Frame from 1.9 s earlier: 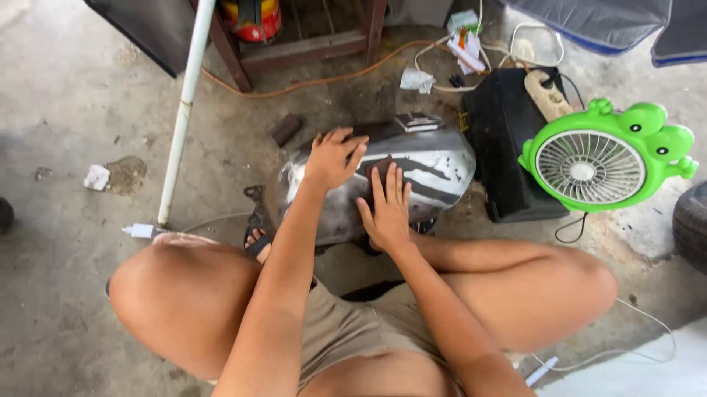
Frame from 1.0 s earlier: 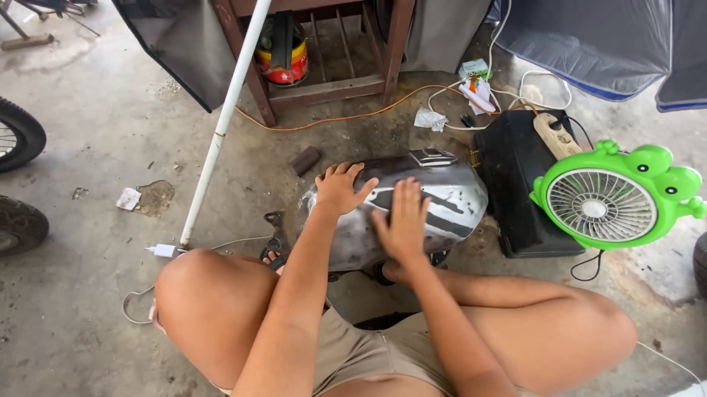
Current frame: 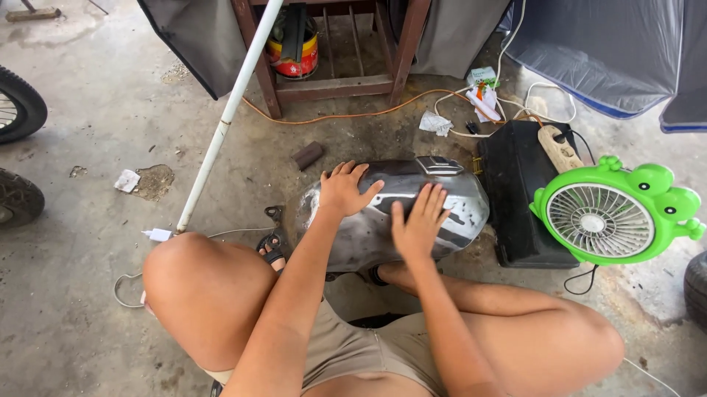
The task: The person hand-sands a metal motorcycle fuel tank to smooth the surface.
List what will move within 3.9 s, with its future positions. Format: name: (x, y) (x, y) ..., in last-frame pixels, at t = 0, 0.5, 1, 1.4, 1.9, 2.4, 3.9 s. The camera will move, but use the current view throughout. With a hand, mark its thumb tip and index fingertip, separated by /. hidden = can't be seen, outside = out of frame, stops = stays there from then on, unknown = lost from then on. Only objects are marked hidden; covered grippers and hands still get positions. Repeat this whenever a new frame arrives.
dark brown sandpaper piece: (415, 203) (402, 209) (389, 214) (387, 213) (394, 204) (401, 195) (420, 197)
left hand: (382, 182)/(366, 167) (379, 179)/(364, 166) (376, 176)/(359, 165) (377, 175)/(361, 163) (373, 172)/(360, 163) (365, 165)/(356, 157) (368, 165)/(358, 166)
right hand: (394, 205)/(428, 185) (374, 219)/(405, 194) (356, 231)/(383, 201) (355, 233)/(383, 201) (356, 226)/(379, 195) (375, 203)/(402, 176) (393, 199)/(425, 177)

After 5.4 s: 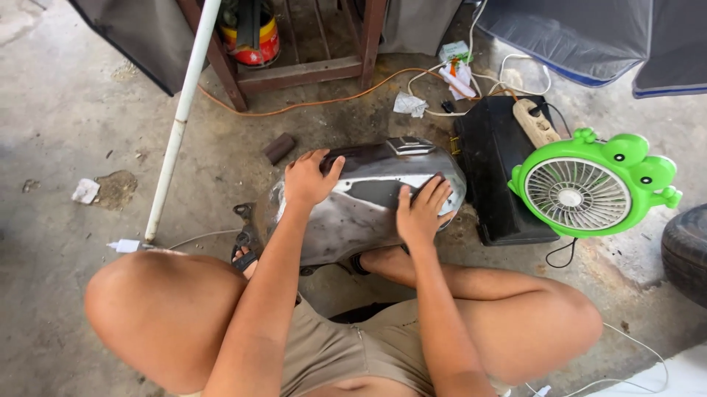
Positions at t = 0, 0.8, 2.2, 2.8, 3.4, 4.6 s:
dark brown sandpaper piece: (425, 193) (421, 188) (405, 199) (403, 199) (402, 196) (409, 193)
right hand: (404, 188)/(438, 178) (396, 186)/(431, 172) (374, 207)/(409, 185) (371, 205)/(408, 183) (371, 205)/(407, 181) (379, 196)/(417, 176)

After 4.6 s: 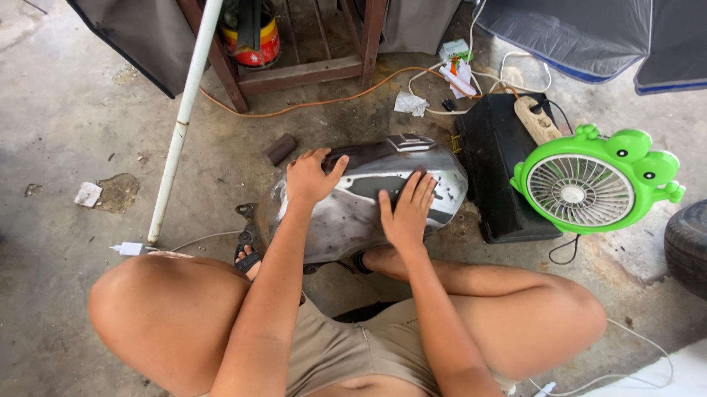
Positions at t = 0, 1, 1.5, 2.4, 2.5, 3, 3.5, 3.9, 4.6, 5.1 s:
dark brown sandpaper piece: (411, 189) (396, 206) (413, 191) (399, 192) (382, 200) (392, 188) (387, 192) (381, 199) (390, 189) (366, 201)
right hand: (381, 193)/(419, 172) (360, 218)/(400, 194) (379, 198)/(419, 178) (362, 204)/(401, 179) (345, 222)/(381, 190) (360, 203)/(392, 173) (360, 202)/(388, 174) (353, 212)/(382, 183) (359, 202)/(391, 175) (335, 223)/(363, 191)

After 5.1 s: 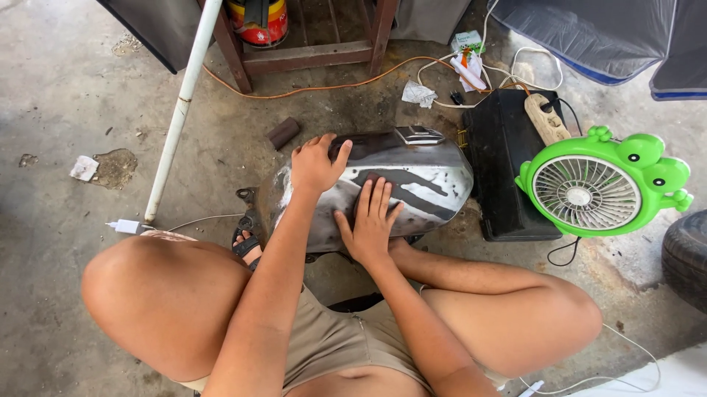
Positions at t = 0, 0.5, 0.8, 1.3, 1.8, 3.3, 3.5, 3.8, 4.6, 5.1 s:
dark brown sandpaper piece: (370, 192) (373, 179) (363, 189) (390, 175) (366, 191) (382, 199) (412, 180) (411, 191) (428, 176) (413, 198)
right hand: (338, 213)/(368, 182) (345, 194)/(370, 164) (336, 208)/(359, 174) (362, 186)/(388, 159) (335, 207)/(364, 175) (351, 214)/(382, 188) (386, 184)/(418, 164) (383, 195)/(418, 175) (396, 177)/(436, 164) (380, 201)/(421, 186)

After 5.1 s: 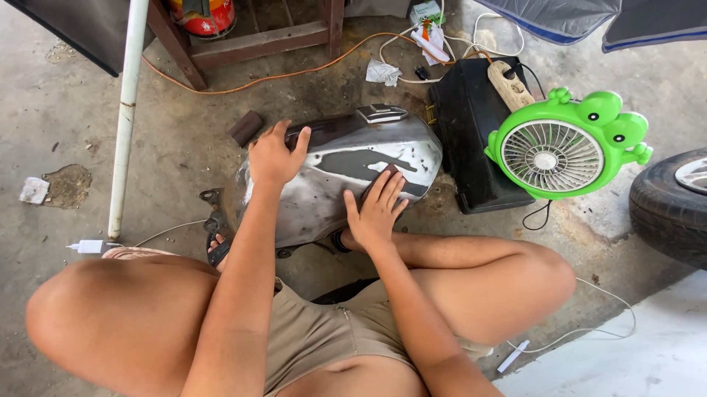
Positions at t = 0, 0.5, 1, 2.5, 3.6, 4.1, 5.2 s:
dark brown sandpaper piece: (380, 184) (417, 176) (365, 182) hidden hidden hidden hidden
left hand: (308, 131)/(289, 126) (303, 131)/(286, 128) (307, 134)/(289, 129) (239, 146)/(229, 166) (216, 175)/(202, 193) (214, 161)/(201, 179) (264, 113)/(282, 136)
right hand: (347, 191)/(387, 172) (395, 164)/(433, 161) (330, 201)/(369, 172) (439, 142)/(438, 167) (435, 140)/(438, 165) (445, 147)/(437, 169) (439, 120)/(434, 146)

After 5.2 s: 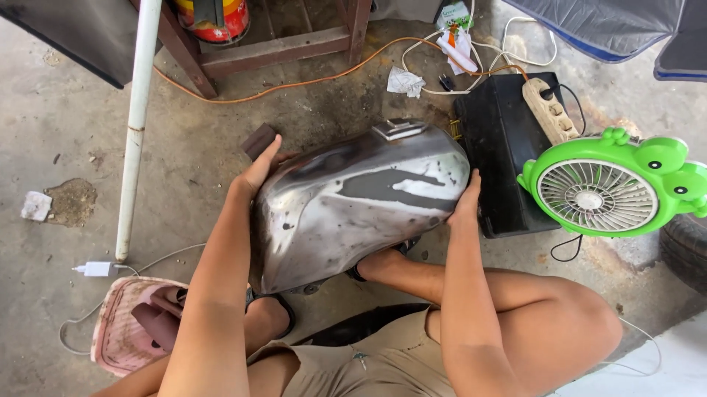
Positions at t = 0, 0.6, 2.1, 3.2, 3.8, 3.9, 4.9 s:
metal motorcycle fuel tank: (356, 205) (337, 212) (373, 232) (356, 229) (359, 219) (358, 223) (362, 224)
left hand: (277, 132)/(295, 152) (234, 192)/(273, 192) (377, 158)/(335, 141) (333, 165)/(321, 146) (338, 162)/(335, 145) stops
right hand: (478, 150)/(465, 171) (417, 110)/(409, 124) (436, 172)/(449, 157) (332, 208)/(352, 169) (352, 169)/(365, 143) (362, 152)/(373, 132) (366, 152)/(381, 130)

